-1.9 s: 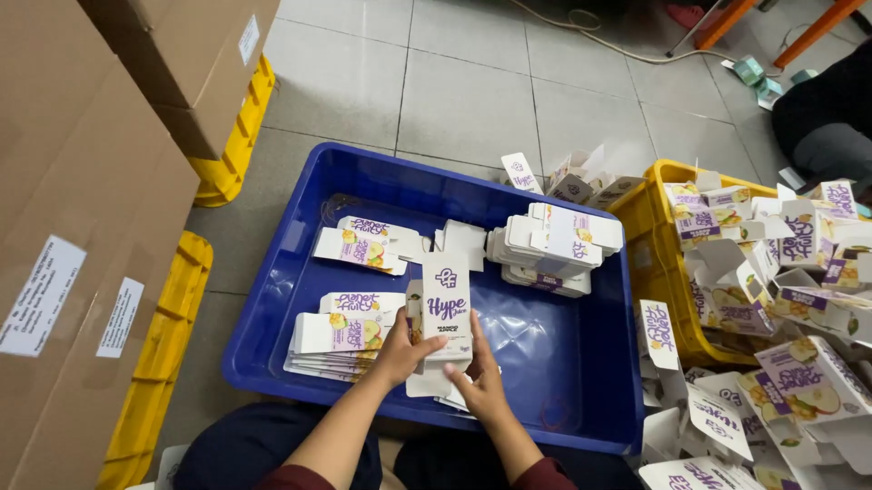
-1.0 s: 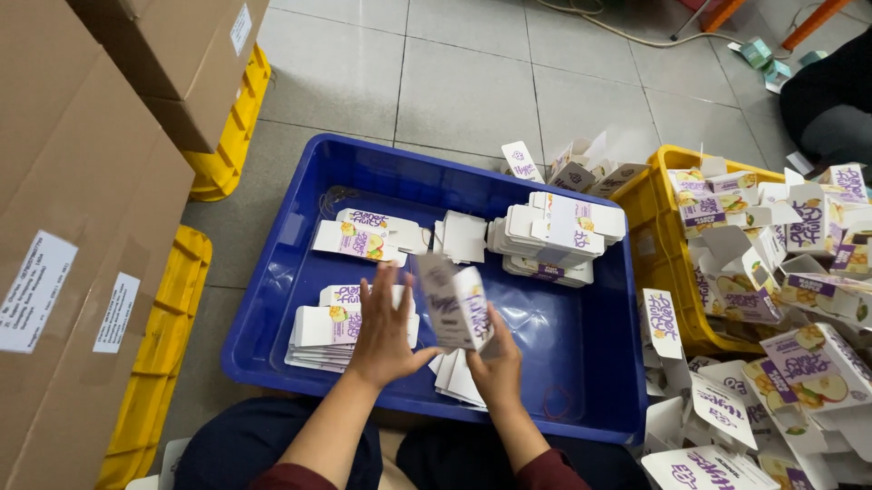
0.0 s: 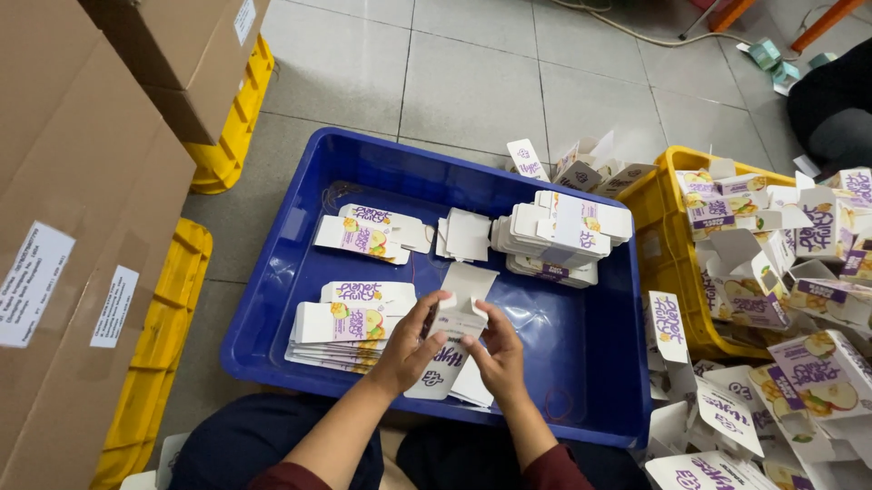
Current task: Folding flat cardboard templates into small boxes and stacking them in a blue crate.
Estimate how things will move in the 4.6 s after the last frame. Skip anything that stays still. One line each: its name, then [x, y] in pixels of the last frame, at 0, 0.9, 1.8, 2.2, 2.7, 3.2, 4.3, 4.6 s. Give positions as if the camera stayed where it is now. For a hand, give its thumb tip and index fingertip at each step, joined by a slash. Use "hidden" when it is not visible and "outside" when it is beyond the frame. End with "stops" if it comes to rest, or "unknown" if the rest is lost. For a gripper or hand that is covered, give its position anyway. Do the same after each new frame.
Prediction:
white and purple fruit-print carton: [451, 331] [452, 367] [449, 367] [448, 369] [448, 368] [472, 318] [436, 296] [432, 293]
left hand: [448, 333]/[451, 298] [453, 344]/[460, 312] [451, 349]/[459, 302] [449, 348]/[460, 314] [444, 333]/[450, 308] [438, 332]/[427, 275] [439, 318]/[419, 285] [435, 310]/[417, 282]
right hand: [459, 342]/[479, 304] [500, 318]/[491, 306] [492, 330]/[488, 316] [472, 342]/[480, 320] [490, 327]/[478, 306] [463, 347]/[486, 298] [473, 384]/[473, 363] [478, 364]/[478, 364]

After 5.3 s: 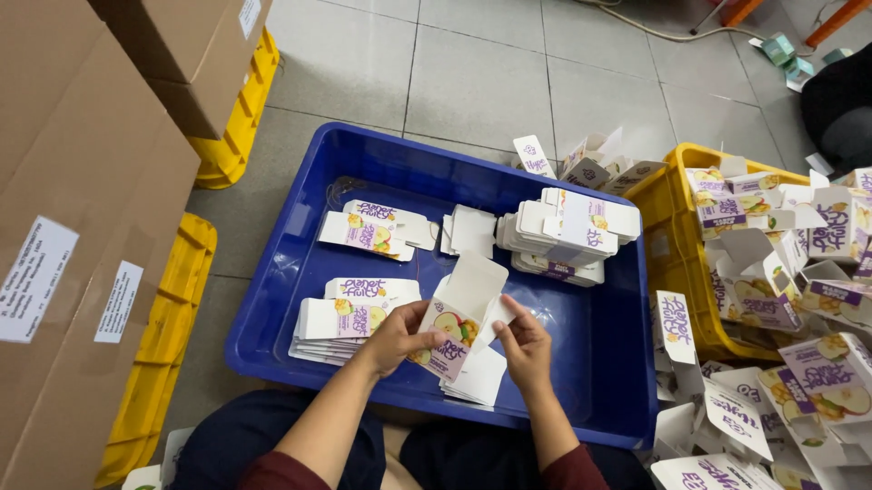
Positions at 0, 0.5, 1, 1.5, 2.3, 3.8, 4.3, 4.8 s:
white and purple fruit-print carton: [456, 321] [459, 325] [445, 309] [441, 322] [444, 337] stops
small white cardboard insert: [496, 320] [491, 333] [514, 299] [497, 318] [480, 337] [480, 338] hidden hidden
left hand: [447, 344]/[450, 315] [449, 354]/[451, 310] [441, 330]/[429, 286] [442, 340]/[438, 301] [443, 329]/[438, 296] [440, 324]/[435, 299] [446, 330]/[443, 307] [447, 326]/[444, 308]
right hand: [497, 324]/[507, 295] [469, 350]/[480, 311] [520, 319]/[519, 301] [500, 335]/[507, 314] [471, 358]/[471, 344] [473, 360]/[473, 339] [485, 354]/[478, 348] [483, 356]/[477, 354]

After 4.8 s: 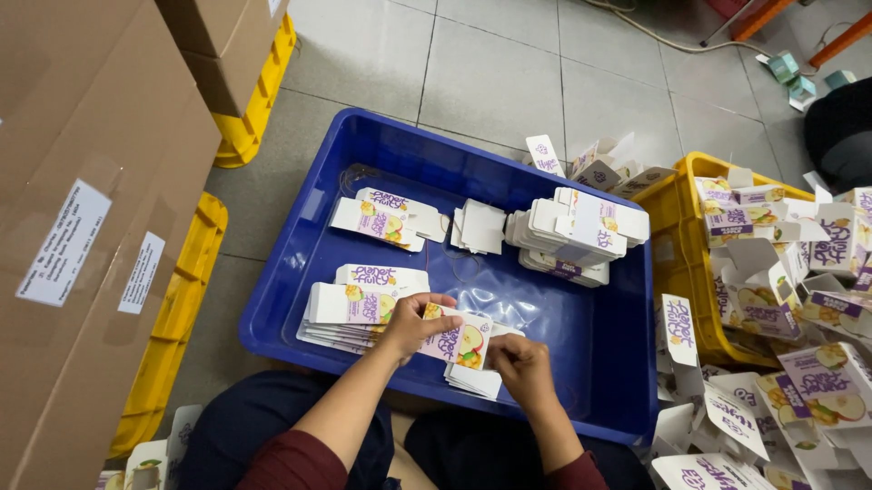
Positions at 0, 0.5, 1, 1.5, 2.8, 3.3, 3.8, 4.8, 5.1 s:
white and purple fruit-print carton: [458, 338] [460, 338] [459, 338] [463, 320] hidden hidden hidden hidden hidden
white and purple fruit-print carton: [361, 295] [361, 295] [361, 295] [361, 295] [361, 295] [383, 284] [417, 247] [473, 290] [461, 290]
left hand: [458, 323]/[454, 306] [459, 324]/[454, 307] [458, 323]/[452, 308] [447, 306]/[440, 293] [388, 339]/[400, 265] [368, 314]/[374, 268] [392, 277]/[398, 258] [442, 312]/[443, 294] [428, 304]/[445, 307]
right hand: [492, 355]/[485, 353] [500, 344]/[495, 341] [496, 356]/[495, 346] outside unknown

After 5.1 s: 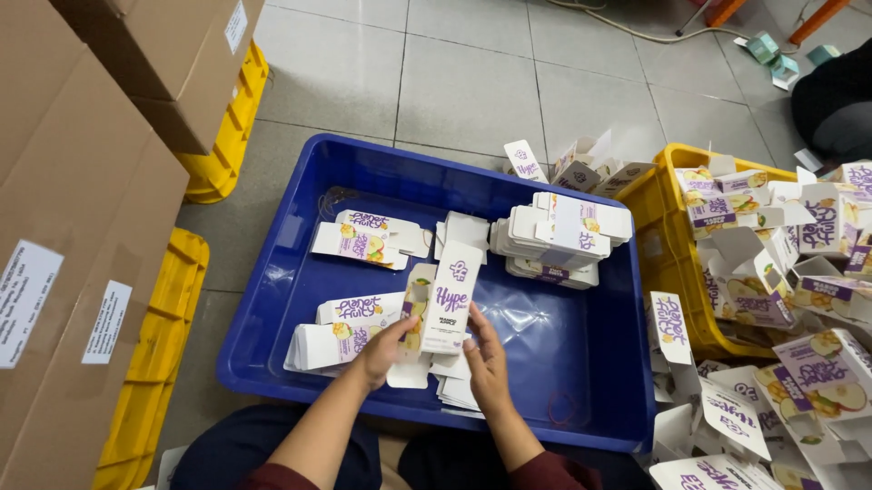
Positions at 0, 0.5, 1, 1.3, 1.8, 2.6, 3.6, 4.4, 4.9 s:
white and purple fruit-print carton: [439, 308] [441, 353] [466, 314] [461, 319] [454, 333] [444, 358] [440, 387] stops
left hand: [412, 322]/[432, 322] [430, 370]/[447, 338] [442, 338]/[433, 292] [453, 356]/[447, 306] [451, 353]/[434, 296] [447, 355]/[444, 320] [451, 361]/[454, 333] [448, 358]/[447, 316] [450, 359]/[454, 320]
right hand: [463, 341]/[471, 305] [467, 351]/[467, 331] [485, 323]/[481, 327] [485, 340]/[467, 313] [466, 357]/[453, 334] [466, 346]/[471, 329] [479, 339]/[474, 331] [484, 340]/[481, 331] [475, 347]/[473, 334]

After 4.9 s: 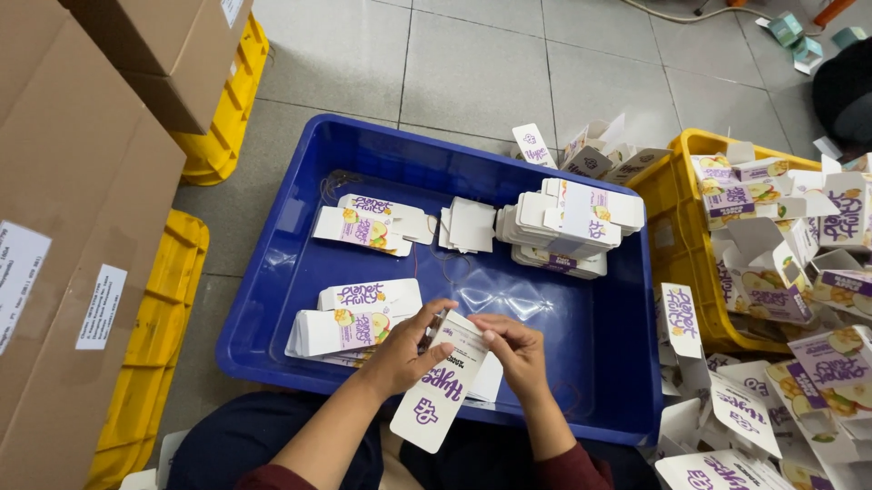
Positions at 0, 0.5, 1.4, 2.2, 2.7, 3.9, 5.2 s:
white and purple fruit-print carton: [443, 377] [439, 375] [454, 311] [383, 291] stops
small white cardboard insert: hidden hidden hidden [452, 332] [504, 302] [531, 315] [500, 323]
left hand: [454, 347]/[458, 308] [446, 338]/[449, 315] [444, 348]/[432, 302] [397, 326]/[357, 301] stops
right hand: [479, 335]/[476, 322] [464, 340]/[465, 323] [471, 338]/[470, 315] [450, 369]/[466, 303] [476, 314]/[523, 293] [530, 337]/[546, 302] [494, 343]/[499, 326]

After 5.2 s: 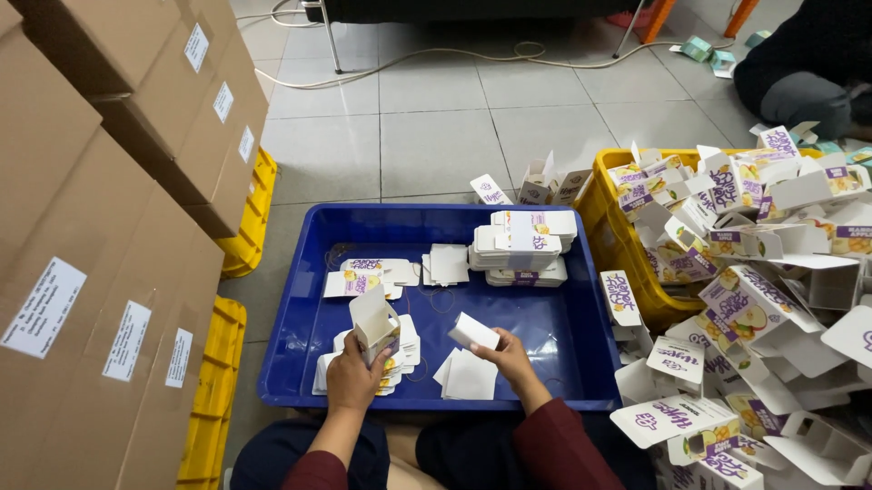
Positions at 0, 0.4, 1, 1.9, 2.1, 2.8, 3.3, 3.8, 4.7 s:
white and purple fruit-print carton: [375, 324] [375, 323] [383, 327] [412, 354] [413, 356] [413, 357] [414, 363] [411, 361] [405, 352]
small white cardboard insert: [476, 333] [472, 326] [469, 332] [447, 352] [446, 356] [441, 354] [443, 360] hidden hidden
left hand: [387, 351]/[356, 335] [388, 351]/[356, 336] [389, 355]/[363, 331] [409, 377]/[381, 330] [400, 377]/[373, 325] [389, 342]/[395, 327] [393, 346]/[404, 336] [388, 345]/[402, 336] [375, 342]/[388, 331]
right hand: [472, 351]/[477, 337] [492, 326]/[471, 331] [485, 329]/[468, 319] [451, 372]/[445, 356] [446, 374]/[437, 362] [442, 360]/[440, 356] [448, 375]/[438, 361] [444, 365]/[436, 358] [425, 393]/[431, 363]

